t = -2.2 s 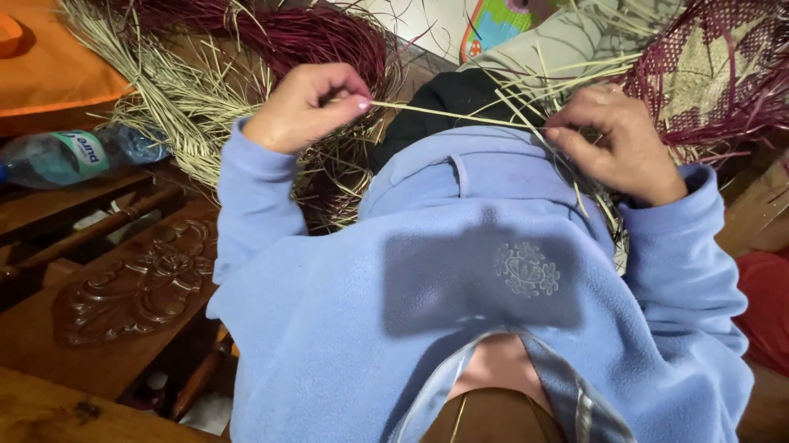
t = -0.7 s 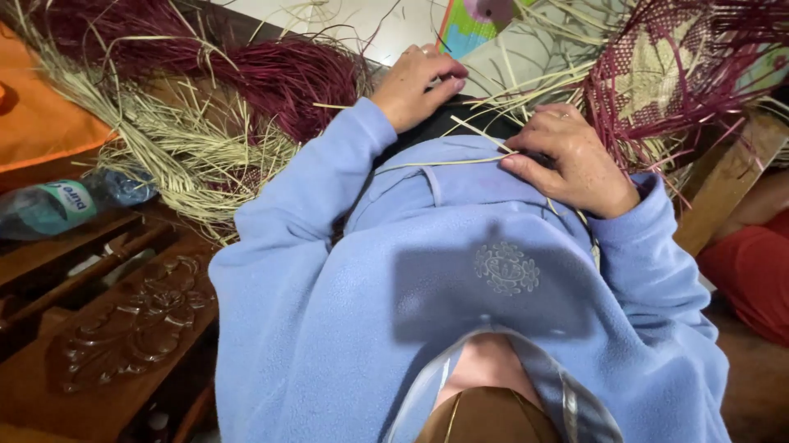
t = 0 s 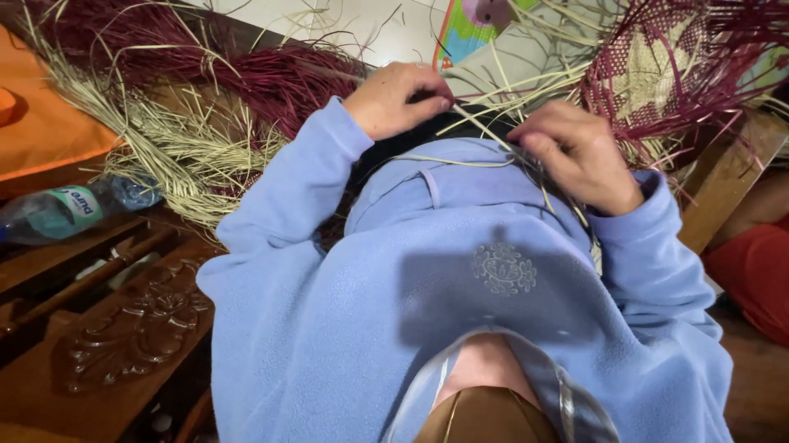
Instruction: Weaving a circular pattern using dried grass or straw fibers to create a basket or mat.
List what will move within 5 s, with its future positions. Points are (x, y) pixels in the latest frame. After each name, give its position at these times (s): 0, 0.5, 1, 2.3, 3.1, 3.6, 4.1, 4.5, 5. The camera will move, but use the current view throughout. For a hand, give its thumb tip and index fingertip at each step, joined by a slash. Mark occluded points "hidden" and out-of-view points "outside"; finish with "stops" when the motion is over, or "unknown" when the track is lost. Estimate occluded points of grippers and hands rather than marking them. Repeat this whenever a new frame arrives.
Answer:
maroon straw strand: (478, 123) (473, 102) (429, 88) (462, 93) (471, 82) (449, 107) (458, 111) (472, 79) (501, 80)
left hand: (441, 105)/(442, 103) (461, 106)/(457, 100) (329, 94)/(337, 99) (364, 120)/(376, 124) (327, 64)/(330, 35) (447, 122)/(448, 113) (461, 130)/(450, 135) (464, 76)/(471, 67) (499, 84)/(508, 78)
right hand: (522, 140)/(516, 139) (491, 106)/(486, 97) (530, 97)/(524, 99) (551, 89)/(544, 85) (525, 93)/(518, 88) (466, 121)/(462, 112) (460, 127)/(458, 123) (477, 108)/(466, 80) (501, 103)/(486, 95)

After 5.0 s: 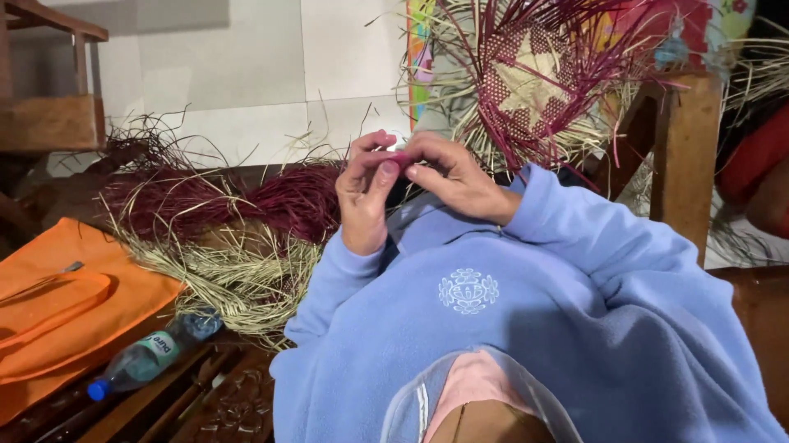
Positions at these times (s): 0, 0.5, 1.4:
left hand: (396, 162)/(404, 154) (411, 167)/(417, 159) (377, 112)/(377, 93)
right hand: (408, 172)/(398, 170) (406, 179)/(400, 179) (405, 225)/(402, 224)

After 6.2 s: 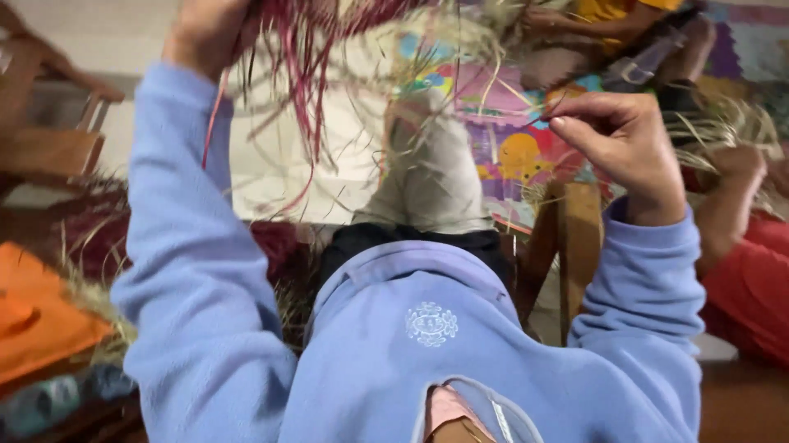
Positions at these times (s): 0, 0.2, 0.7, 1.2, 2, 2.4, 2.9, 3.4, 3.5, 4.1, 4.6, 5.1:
round maroon and cream straw weaving: hidden (346, 14) (264, 24) (319, 36) (392, 91) (419, 146) stops
long pale straw strand: (512, 92) (538, 95) (572, 107) (562, 240) (553, 245) (555, 203) (549, 215) (548, 255) (550, 259) hidden hidden (475, 166)
right hand: (561, 127)/(553, 114) (595, 127)/(584, 119) (660, 143)/(654, 134) (648, 190)/(646, 167) (515, 194)/(508, 197) (608, 230)/(605, 225) (588, 228)/(586, 232) (561, 266)/(560, 260) (561, 268)/(561, 262) (613, 262)/(604, 253) (580, 145)/(572, 134) (493, 169)/(500, 158)

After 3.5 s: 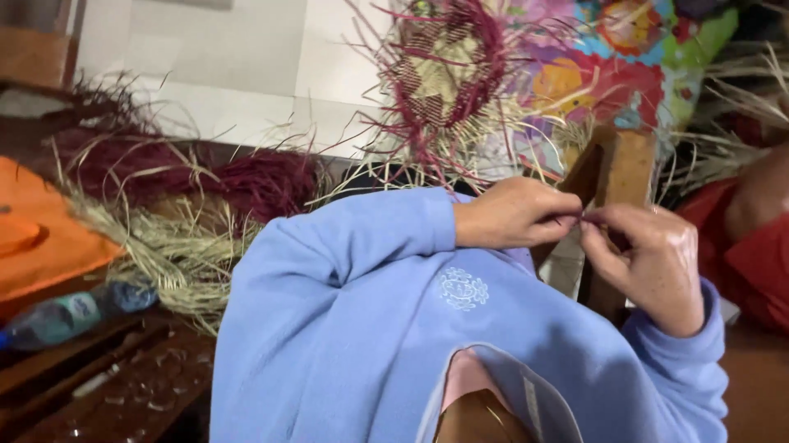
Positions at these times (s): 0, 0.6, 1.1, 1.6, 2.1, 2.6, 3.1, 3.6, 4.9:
long pale straw strand: (581, 219) hidden hidden (514, 107) (505, 99) (500, 92) (492, 113) (486, 119) (481, 125)
left hand: (561, 226)/(557, 222) (569, 251)/(560, 246) (576, 249)/(586, 234) (476, 103)/(497, 103) (491, 123)/(503, 104) (471, 119)/(478, 102) (454, 124)/(460, 125) (460, 125)/(466, 125) (462, 133)/(477, 127)
right hand: (591, 229)/(593, 223) (651, 226)/(643, 214) (644, 82)/(639, 67) (534, 109)/(547, 97) (510, 112)/(519, 107) (519, 104)/(520, 95) (524, 109)/(530, 62) (510, 132)/(507, 117) (494, 131)/(494, 120)

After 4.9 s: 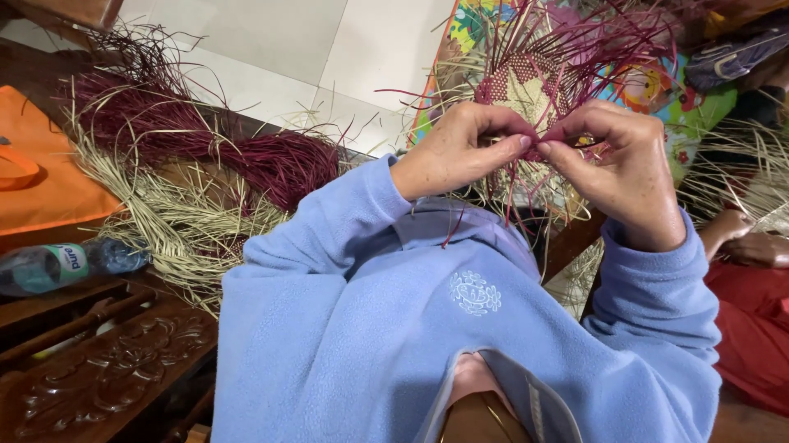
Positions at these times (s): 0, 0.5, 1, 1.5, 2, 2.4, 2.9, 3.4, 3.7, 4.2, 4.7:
long pale straw strand: (538, 143) (539, 137) (538, 123) (527, 111) (534, 104) (520, 91) (535, 145) (523, 144) (527, 141) (528, 142) (536, 133)
left hand: (520, 146)/(533, 144) (517, 139)/(530, 131) (471, 101)/(474, 102) (387, 108)/(395, 107) (365, 94)/(370, 97) (321, 51)/(326, 37) (508, 142)/(518, 134) (487, 142)/(493, 145) (502, 142)/(504, 144) (510, 146)/(518, 145) (508, 137)/(512, 136)
right hand: (547, 151)/(550, 141) (539, 154)/(543, 118) (613, 118)/(611, 113) (663, 126)/(670, 117) (700, 121)/(700, 115) (669, 140)/(673, 130) (564, 155)/(562, 149) (554, 152)/(554, 149) (547, 152)/(548, 149) (545, 150)/(544, 145) (553, 150)/(560, 113)

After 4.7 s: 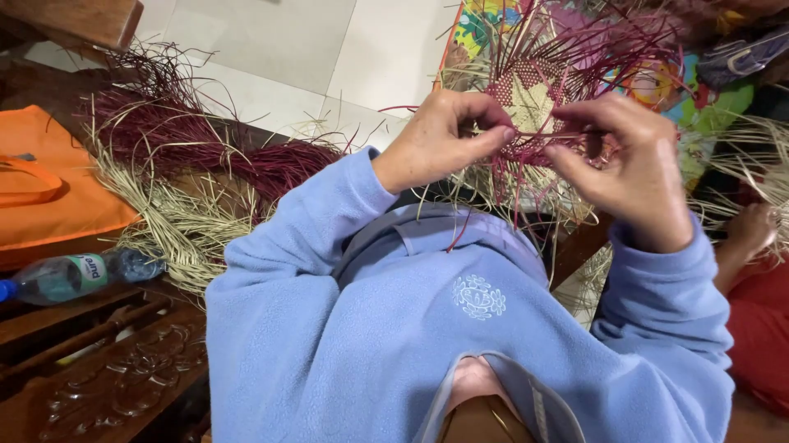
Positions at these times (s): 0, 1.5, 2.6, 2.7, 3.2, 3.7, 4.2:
round maroon and cream straw weaving: (530, 105) (527, 116) (540, 154) (538, 154) (543, 155) stops
left hand: (504, 139)/(508, 137) (475, 39)/(472, 61) (475, 153)/(461, 161) (478, 141)/(453, 160) (478, 166)/(483, 165) (489, 161)/(488, 161) (488, 163)/(491, 160)
right hand: (550, 150)/(556, 113) (519, 69)/(511, 66) (508, 159)/(507, 154) (509, 161)/(508, 155) (509, 163)/(509, 158) (508, 160)/(509, 155) (500, 158)/(507, 156)

